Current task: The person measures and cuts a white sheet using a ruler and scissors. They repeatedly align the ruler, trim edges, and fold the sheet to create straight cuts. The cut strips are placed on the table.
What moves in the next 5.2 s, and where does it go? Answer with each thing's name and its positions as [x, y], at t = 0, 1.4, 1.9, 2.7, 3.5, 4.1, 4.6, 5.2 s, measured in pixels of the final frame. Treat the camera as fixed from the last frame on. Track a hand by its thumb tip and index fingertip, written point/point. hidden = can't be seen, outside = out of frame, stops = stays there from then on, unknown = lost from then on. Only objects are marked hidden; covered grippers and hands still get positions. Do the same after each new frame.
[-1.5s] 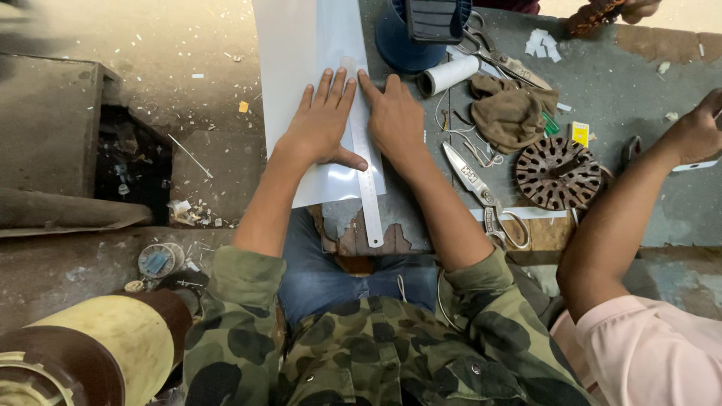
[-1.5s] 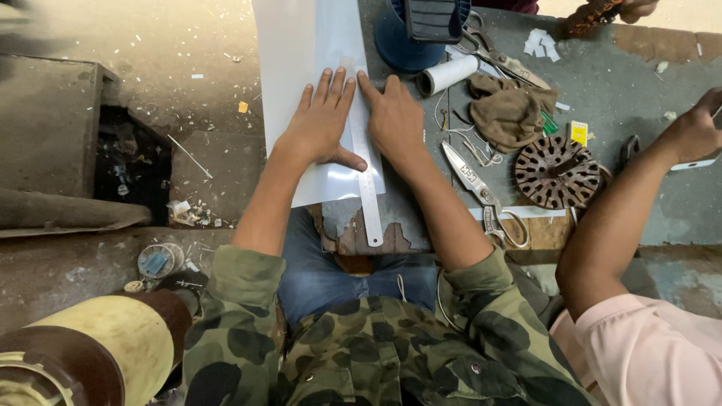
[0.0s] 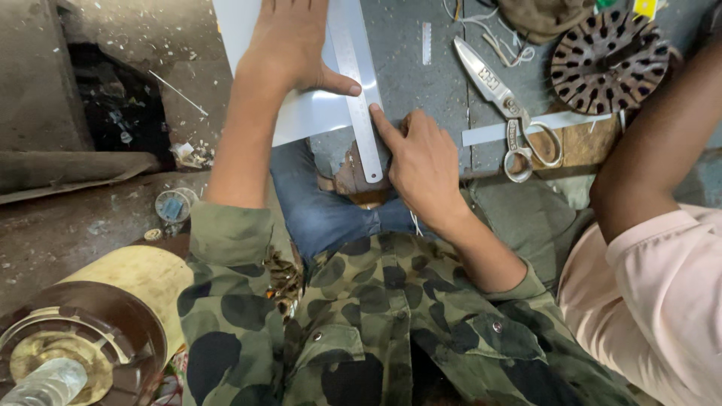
white plastic sheet: [296, 51] [297, 50] [289, 19] outside [293, 65] [275, 10] [282, 20] [289, 50]
steel ruler: [354, 85] [352, 84] [355, 84] [341, 75] [350, 90] [345, 74] [347, 76] [350, 81]
small serrated blade: [426, 43] [426, 43] [428, 40] hidden [358, 98] hidden hidden [365, 122]
small white template piece: [373, 101] [382, 130] [393, 145] stops
left hand: [355, 97]/outside [354, 99]/outside [355, 102]/outside [355, 107]/outside [356, 103]/[320, 9] [353, 100]/outside [356, 102]/outside [356, 101]/outside
right hand: [400, 144]/[373, 105] [404, 166]/[379, 133] [426, 54]/[439, 42] outside [369, 105]/[364, 95] outside outside [375, 131]/[372, 119]

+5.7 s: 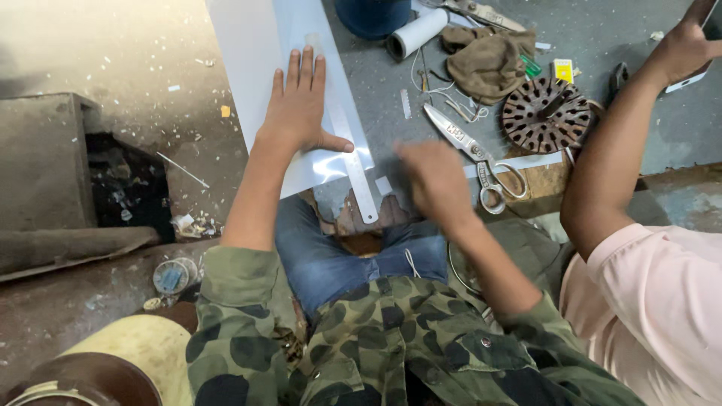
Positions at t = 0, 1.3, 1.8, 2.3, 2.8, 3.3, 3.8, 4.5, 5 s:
white plastic sheet: [288, 73] [327, 67] [343, 75] [356, 158] [332, 156] [308, 158] [284, 194] [436, 139] [457, 95]
steel ruler: [342, 130] [357, 137] [347, 154] stops
left hand: [347, 158]/[315, 57] [362, 153]/[321, 64] [398, 157]/[385, 111] [406, 215]/[423, 202] [407, 209]/[422, 190] [389, 188]/[389, 182] [387, 184]/[384, 180] [329, 188]/[321, 194] [296, 203]/[288, 205]
right hand: [406, 171]/[396, 148] [410, 77]/[410, 59] [441, 150]/[437, 135] [470, 174]/[456, 174] [438, 187]/[442, 177] [412, 191]/[408, 174] [431, 156]/[434, 120] [529, 11]/[529, 11] outside

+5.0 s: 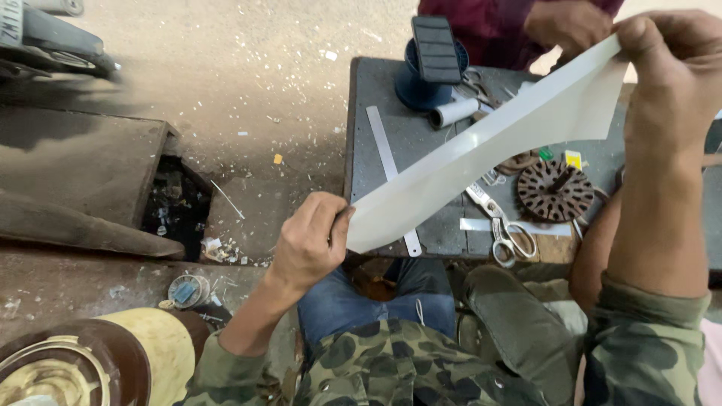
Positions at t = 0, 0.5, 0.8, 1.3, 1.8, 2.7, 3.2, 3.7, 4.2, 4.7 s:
white plastic sheet: [485, 147] [518, 127] [472, 143] [209, 185] [166, 165] [341, 186] [336, 185] [335, 191] [332, 186] [331, 184]
steel ruler: [391, 175] [391, 175] [391, 175] [391, 175] [397, 183] [468, 202] [448, 245] [425, 258] [417, 218] [406, 174]
left hand: [348, 209]/[342, 208] [324, 221]/[317, 212] [281, 216]/[274, 212] [251, 238]/[251, 215] [276, 220]/[253, 199] [392, 219]/[379, 176] [384, 231]/[375, 180] [385, 229]/[373, 177] [385, 232]/[369, 176] [385, 230]/[367, 175]
right hand: [625, 32]/[621, 34] [669, 14]/[667, 12] [623, 33]/[620, 35] [356, 229]/[357, 219] [407, 277]/[410, 230] [451, 264]/[454, 234] [437, 240]/[427, 193] [410, 241]/[391, 204] [400, 200]/[380, 167] [382, 154]/[367, 124]

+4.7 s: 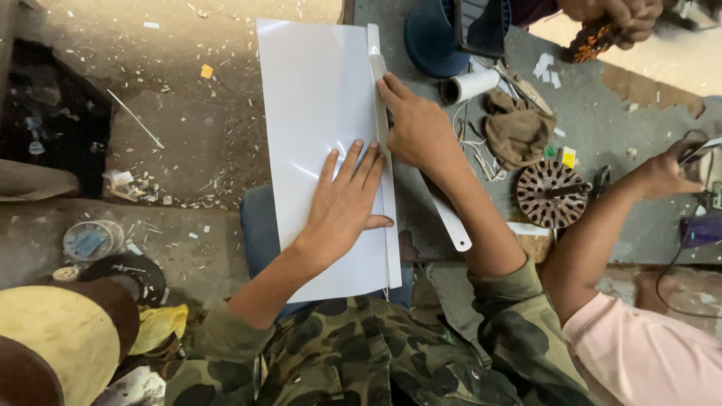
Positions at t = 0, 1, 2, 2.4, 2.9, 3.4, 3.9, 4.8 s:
white plastic sheet: [327, 158] [334, 144] [338, 136] [370, 110] [317, 184] [211, 228] [237, 225] [380, 186]
steel ruler: [420, 158] [433, 247] [450, 308] [460, 182] [432, 163] stops
large silver scissors: [494, 217] [494, 217] [494, 217] [494, 217] [494, 217] [494, 217] [494, 217] [498, 238]
left hand: [388, 227]/[379, 156] [388, 209]/[381, 132] [386, 145]/[382, 84] [422, 182]/[420, 158] [315, 190]/[296, 159] [185, 230]/[187, 223] [218, 255]/[198, 223] [315, 276]/[331, 247]
right hand: [398, 127]/[385, 81] [412, 204]/[404, 163] [437, 284]/[420, 231] [446, 183]/[465, 137] [680, 233]/[681, 203] outside [462, 251]/[467, 215] [495, 271]/[520, 241]

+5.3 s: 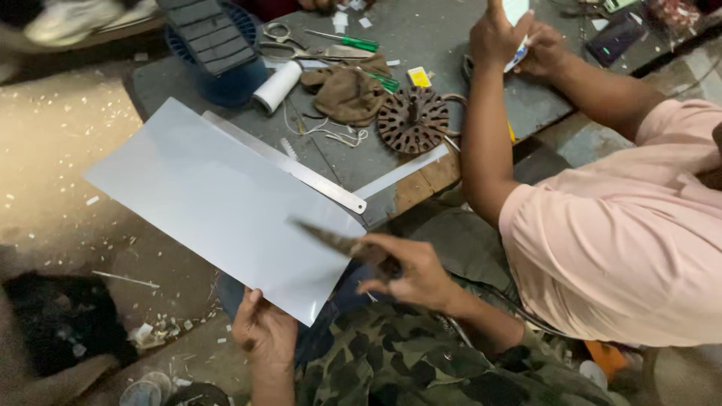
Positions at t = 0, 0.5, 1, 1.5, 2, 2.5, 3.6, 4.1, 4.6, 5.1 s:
white plastic sheet: [231, 205] [232, 173] [277, 204] [279, 202] [278, 210] [263, 221] [277, 217] [276, 215] [276, 217] [279, 222]
large silver scissors: [359, 248] [320, 264] [366, 289] [360, 287] [357, 291] [351, 294] [353, 291] stops
left hand: [259, 298]/[263, 268] [304, 275]/[295, 249] [301, 269]/[281, 246] [298, 270]/[287, 252] [292, 274]/[277, 249] [285, 282]/[271, 259] [294, 284]/[275, 261] [288, 280]/[276, 263] [287, 282]/[276, 264] [282, 282]/[272, 265]
right hand: [364, 293]/[364, 237] [349, 306]/[340, 255] [385, 333]/[354, 278] [384, 324]/[355, 283] [383, 326]/[350, 280] [381, 331]/[344, 289] [380, 322]/[348, 283] stops

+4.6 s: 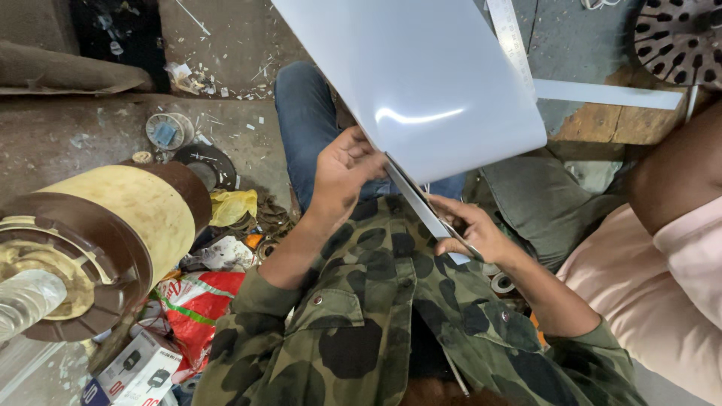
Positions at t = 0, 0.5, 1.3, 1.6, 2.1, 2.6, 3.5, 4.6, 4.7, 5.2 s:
white plastic sheet: [417, 79] [418, 87] [443, 104] [458, 119] [474, 124] [483, 119] [458, 36] stops
large silver scissors: [429, 204] [428, 204] [427, 207] [413, 194] [425, 205] [434, 215] [482, 44] [540, 61] [513, 50] [619, 54]
narrow folded white strip: [426, 214] [431, 217] [434, 226] [436, 232] [437, 230] [434, 228] [404, 166] [306, 228] [316, 236] [344, 205]
left hand: [383, 160]/[381, 133] [379, 158]/[376, 130] [378, 162]/[374, 133] [386, 172]/[374, 133] [382, 172]/[377, 133] [384, 164]/[379, 126] [342, 66]/[340, 40] outside/[454, 384] outside/[379, 373] [315, 203]/[324, 184]
right hand: [440, 253]/[429, 198] [444, 253]/[425, 195] [442, 255]/[425, 197] [437, 253]/[423, 196] [439, 251]/[428, 197] [437, 250]/[430, 191] [463, 108]/[485, 6] [512, 116]/[564, 35] [505, 110]/[552, 30] [418, 269]/[420, 223]

